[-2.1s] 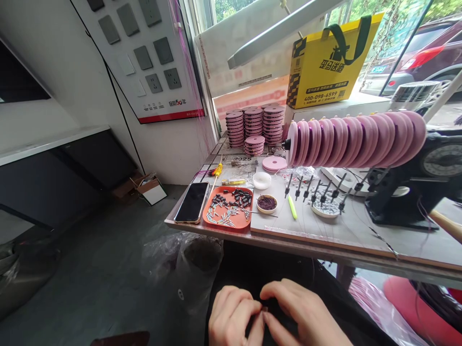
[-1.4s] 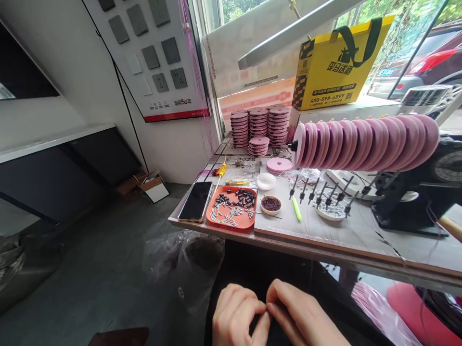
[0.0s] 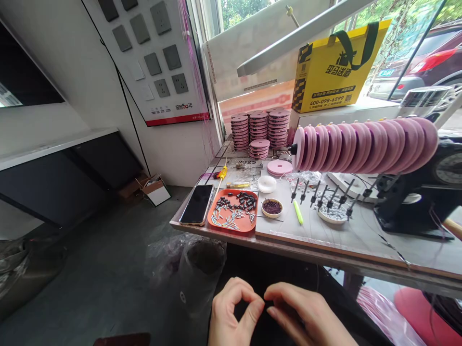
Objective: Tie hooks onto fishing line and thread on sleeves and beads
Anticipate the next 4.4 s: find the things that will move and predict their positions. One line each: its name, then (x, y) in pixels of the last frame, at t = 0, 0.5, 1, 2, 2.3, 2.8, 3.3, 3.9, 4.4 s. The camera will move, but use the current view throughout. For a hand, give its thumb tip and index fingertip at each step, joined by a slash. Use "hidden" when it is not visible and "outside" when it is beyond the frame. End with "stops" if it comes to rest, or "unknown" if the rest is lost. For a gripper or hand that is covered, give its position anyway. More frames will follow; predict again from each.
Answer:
thin fishing line: (266, 302) (272, 296) (272, 300) (274, 297) (275, 290) (275, 290) (275, 292) (280, 231) (280, 231)
small black sleeve: hidden hidden hidden hidden (265, 283) (267, 286) (274, 291) hidden hidden
left hand: (264, 298)/(260, 316) (242, 259)/(246, 253) (234, 218)/(241, 223) (243, 220)/(247, 225) (266, 279)/(253, 269) (262, 287)/(254, 277) (275, 294)/(267, 277) (276, 275)/(290, 273) (280, 278)/(290, 278)
right hand: (269, 302)/(269, 310) (276, 296)/(277, 311) (273, 297)/(281, 316) (277, 292)/(284, 310) (281, 293)/(285, 308) (279, 290)/(284, 307) (276, 288)/(278, 303) (285, 232)/(287, 239) (286, 232)/(289, 239)

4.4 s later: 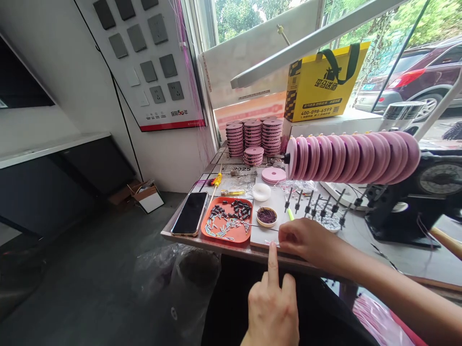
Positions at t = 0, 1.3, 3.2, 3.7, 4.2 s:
thin fishing line: (276, 242) (279, 239) (302, 241) (302, 239) (304, 277)
left hand: (277, 293)/(288, 292) (277, 291)/(289, 274) (270, 278)/(281, 267) (271, 277)/(282, 265) unknown
right hand: (282, 243)/(286, 251) (278, 242)/(288, 247) (337, 252)/(346, 251) (361, 249)/(358, 259) (308, 277)/(316, 294)

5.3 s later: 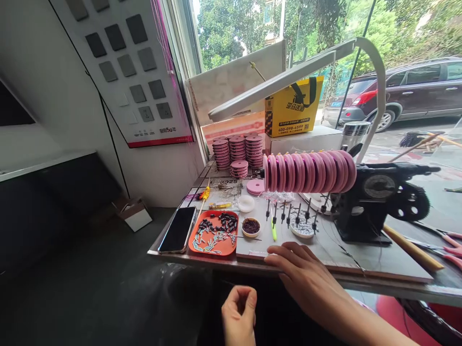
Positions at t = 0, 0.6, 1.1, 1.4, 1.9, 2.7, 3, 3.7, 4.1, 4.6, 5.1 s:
thin fishing line: (238, 285) (250, 300) (258, 301) (258, 301) (256, 300) (258, 301) (259, 300) (261, 302) (261, 300) (263, 292) (264, 296)
left hand: (256, 289)/(256, 300) (253, 301)/(253, 312) (252, 298)/(251, 308) (252, 298)/(251, 311) (253, 298)/(254, 312) (254, 300)/(256, 313) (254, 300)/(255, 313) (259, 298)/(259, 302) (259, 304)/(251, 276) (266, 300)/(275, 316) (268, 310)/(268, 316)
right hand: (287, 269)/(265, 264) (278, 284)/(258, 282) (269, 294)/(268, 304) (266, 295)/(269, 307) (263, 297)/(267, 310) (264, 293)/(266, 307) (268, 296)/(266, 306) (260, 299)/(266, 320) (257, 305)/(263, 316) (262, 295)/(267, 314) (263, 300)/(268, 311)

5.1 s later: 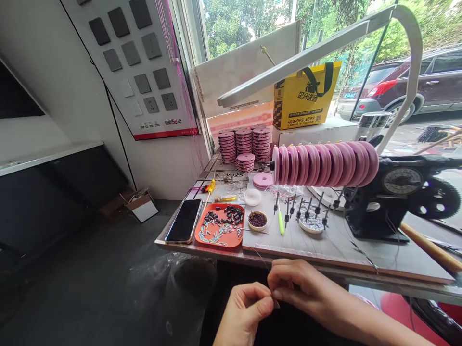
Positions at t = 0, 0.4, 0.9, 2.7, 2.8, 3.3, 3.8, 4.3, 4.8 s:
thin fishing line: (271, 286) (271, 300) (277, 292) (281, 301) (282, 301) (305, 291) (327, 282) (329, 271) (317, 262)
left hand: (275, 300)/(274, 306) (274, 306)/(273, 309) (273, 307)/(277, 324) unknown
right hand: (270, 290)/(275, 301) (282, 296)/(279, 293) (272, 294)/(278, 307) (281, 304)/(281, 311) (295, 304)/(291, 309) (370, 313)/(363, 307) unknown

